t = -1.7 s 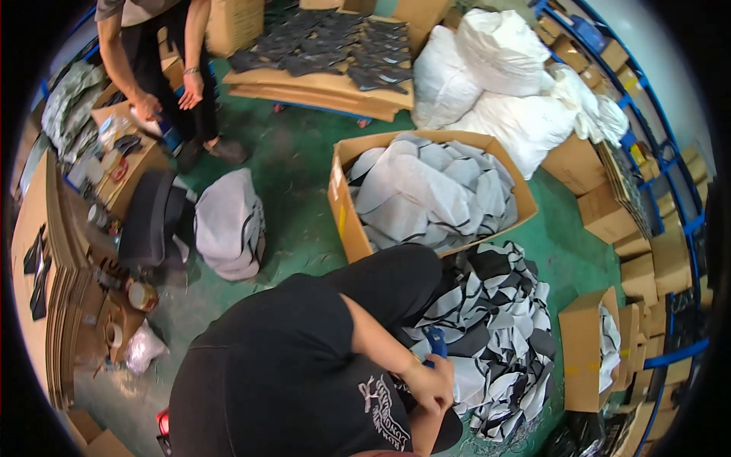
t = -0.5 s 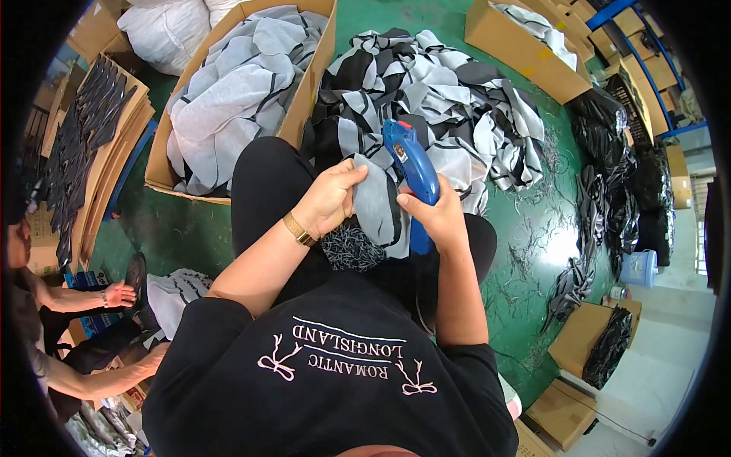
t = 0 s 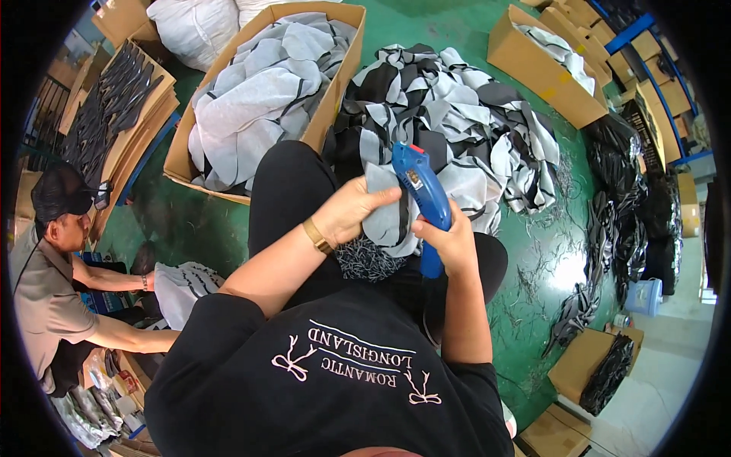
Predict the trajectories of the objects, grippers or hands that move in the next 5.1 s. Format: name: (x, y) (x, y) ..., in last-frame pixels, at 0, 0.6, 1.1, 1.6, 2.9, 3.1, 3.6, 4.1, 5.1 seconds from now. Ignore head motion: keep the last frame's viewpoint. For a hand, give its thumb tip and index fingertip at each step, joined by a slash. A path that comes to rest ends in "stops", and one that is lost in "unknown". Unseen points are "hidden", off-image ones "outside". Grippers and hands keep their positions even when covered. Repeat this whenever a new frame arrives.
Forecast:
blue electric scissors: (427, 197) (441, 255) (436, 258) (437, 247) (446, 264) (442, 265) (456, 234) (448, 238) (471, 206)
gray fabric piece with black seams: (387, 211) (369, 199) (375, 205) (383, 204) (384, 198) (390, 203) (381, 199) (384, 193) (344, 196)
left hand: (396, 190)/(404, 186) (374, 170)/(380, 161) (386, 182)/(389, 172) (395, 200)/(400, 181) (387, 189)/(393, 172) (390, 197)/(396, 179) (380, 168)/(392, 170) (374, 172)/(380, 164) (343, 169)/(348, 163)
right hand: (414, 227)/(424, 206) (439, 286)/(430, 271) (435, 292)/(425, 277) (436, 277)/(427, 268) (441, 292)/(432, 279) (437, 295)/(427, 281) (444, 265)/(441, 247) (437, 271)/(441, 252) (463, 224)/(459, 230)

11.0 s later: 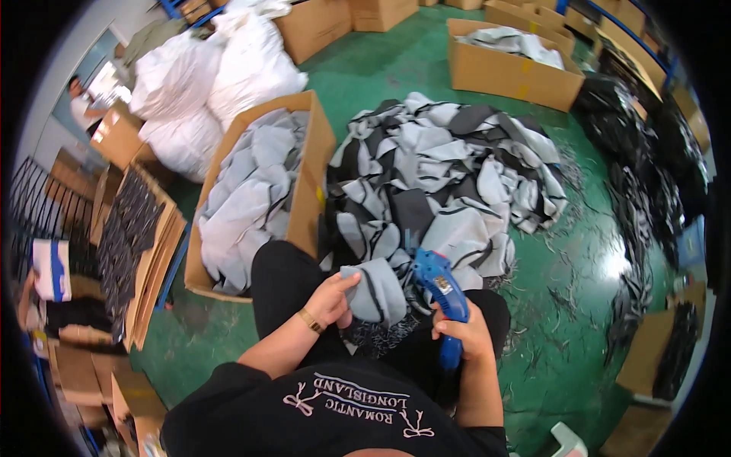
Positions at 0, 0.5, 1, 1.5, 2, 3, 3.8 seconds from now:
blue electric scissors: (451, 300) (451, 293) (433, 320) (420, 340) (417, 334) (398, 289) (410, 333)
gray fabric piece with black seams: (375, 292) (391, 296) (371, 267) (379, 278) (379, 275) (403, 308) (376, 270)
left hand: (357, 275)/(365, 272) (363, 290)/(368, 282) (331, 268)/(338, 259) (338, 282)/(340, 271) (344, 286)/(346, 275) (374, 298)/(377, 298) (331, 277)/(336, 268)
right hand: (439, 326)/(437, 305) (442, 324)/(443, 303) (418, 351)/(426, 325) (409, 367)/(419, 347) (410, 361)/(418, 340) (388, 313)/(397, 299) (403, 361)/(411, 340)

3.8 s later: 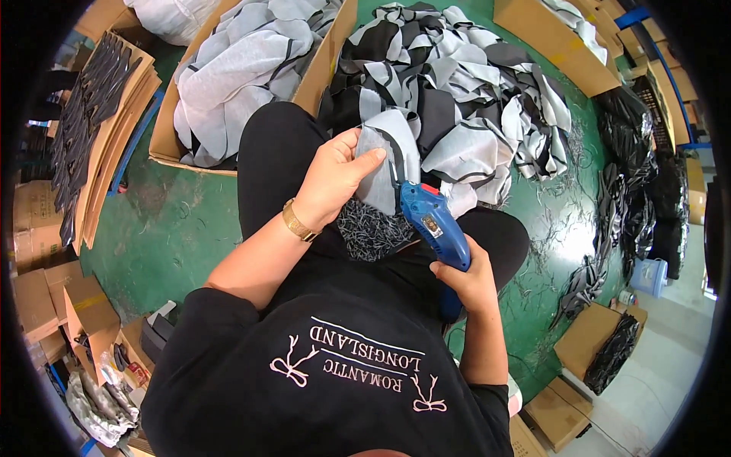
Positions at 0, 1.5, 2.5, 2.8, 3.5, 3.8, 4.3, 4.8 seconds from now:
blue electric scissors: (444, 236) (507, 190) (489, 180) (463, 202) (465, 192) (491, 199) (455, 242) (455, 239)
gray fabric piece with black seams: (386, 160) (255, 41) (245, 59) stops
gray fabric piece with black seams: hidden hidden (414, 143) (431, 162) (384, 165) (364, 140) (372, 138) (376, 147)
left hand: (382, 149)/(386, 141) (218, 44)/(212, 38) (422, 140)/(422, 143) (450, 195)/(455, 176) (423, 190)/(432, 179) (389, 151)/(391, 135) (397, 145)/(399, 134) (405, 167)/(407, 154)
right hand: (434, 266)/(440, 244) (499, 215)/(487, 196) (470, 197)/(470, 182) (439, 210)/(451, 186) (450, 217)/(461, 201) (475, 227)/(478, 210) (438, 273)/(448, 248) (440, 273)/(445, 247)

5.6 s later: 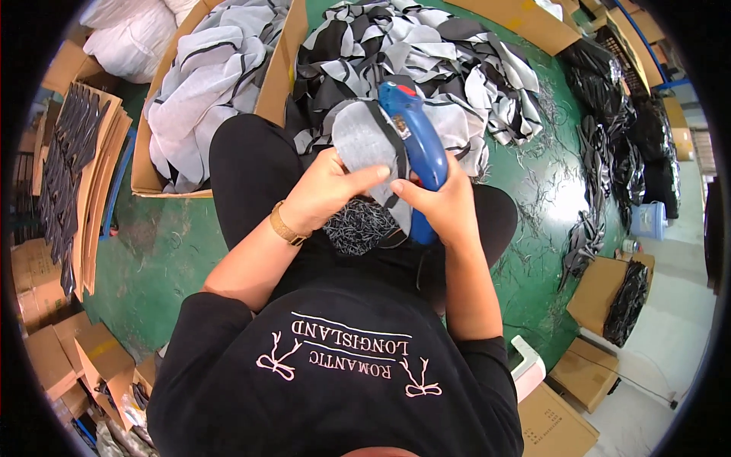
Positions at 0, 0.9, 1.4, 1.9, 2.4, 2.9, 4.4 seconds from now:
blue electric scissors: (424, 152) (433, 209) (443, 187) (432, 220) (432, 214) (449, 166) (435, 217)
gray fabric piece with black seams: (371, 151) (340, 137) (357, 158) (344, 146) (347, 151) (353, 159) (332, 122)
left hand: (384, 175)/(392, 160) (351, 129)/(357, 127) (359, 147)/(367, 145) (351, 137)/(361, 132) (354, 154)/(358, 155) (351, 140)/(361, 139) (358, 134)/(358, 124)
right hand: (396, 186)/(417, 164) (424, 246)/(427, 220) (427, 225)/(425, 201) (422, 259)/(423, 234) (422, 250)/(423, 228) (433, 199)/(429, 180) (423, 252)/(429, 228)

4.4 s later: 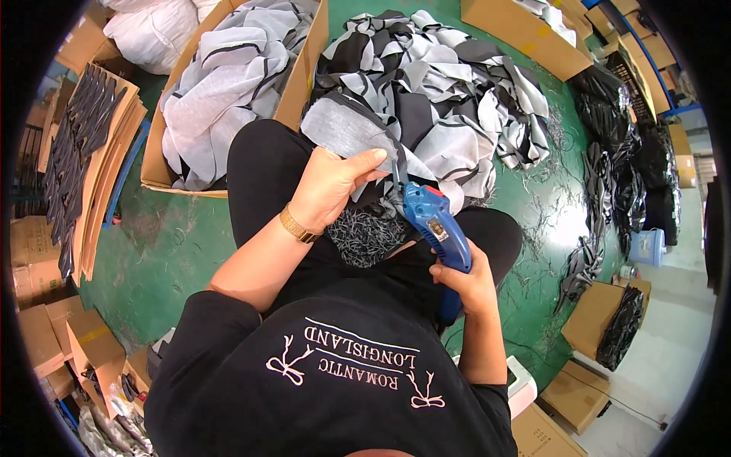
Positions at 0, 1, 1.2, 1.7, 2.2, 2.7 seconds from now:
blue electric scissors: (445, 236) (475, 195) (455, 161) (442, 170) (457, 236) (448, 236)
gray fabric piece with black seams: (356, 137) (370, 161) (394, 179) (395, 189) (378, 183) (385, 192)
left hand: (381, 152)/(381, 142) (387, 187)/(390, 162) (402, 218)/(413, 182) (402, 165)/(412, 159) (390, 147)/(395, 137) (402, 170)/(409, 156)
right hand: (432, 270)/(439, 247) (453, 228)/(456, 208) (430, 193)/(444, 177) (415, 207)/(431, 182) (454, 268)/(444, 253) (445, 273)/(430, 256)

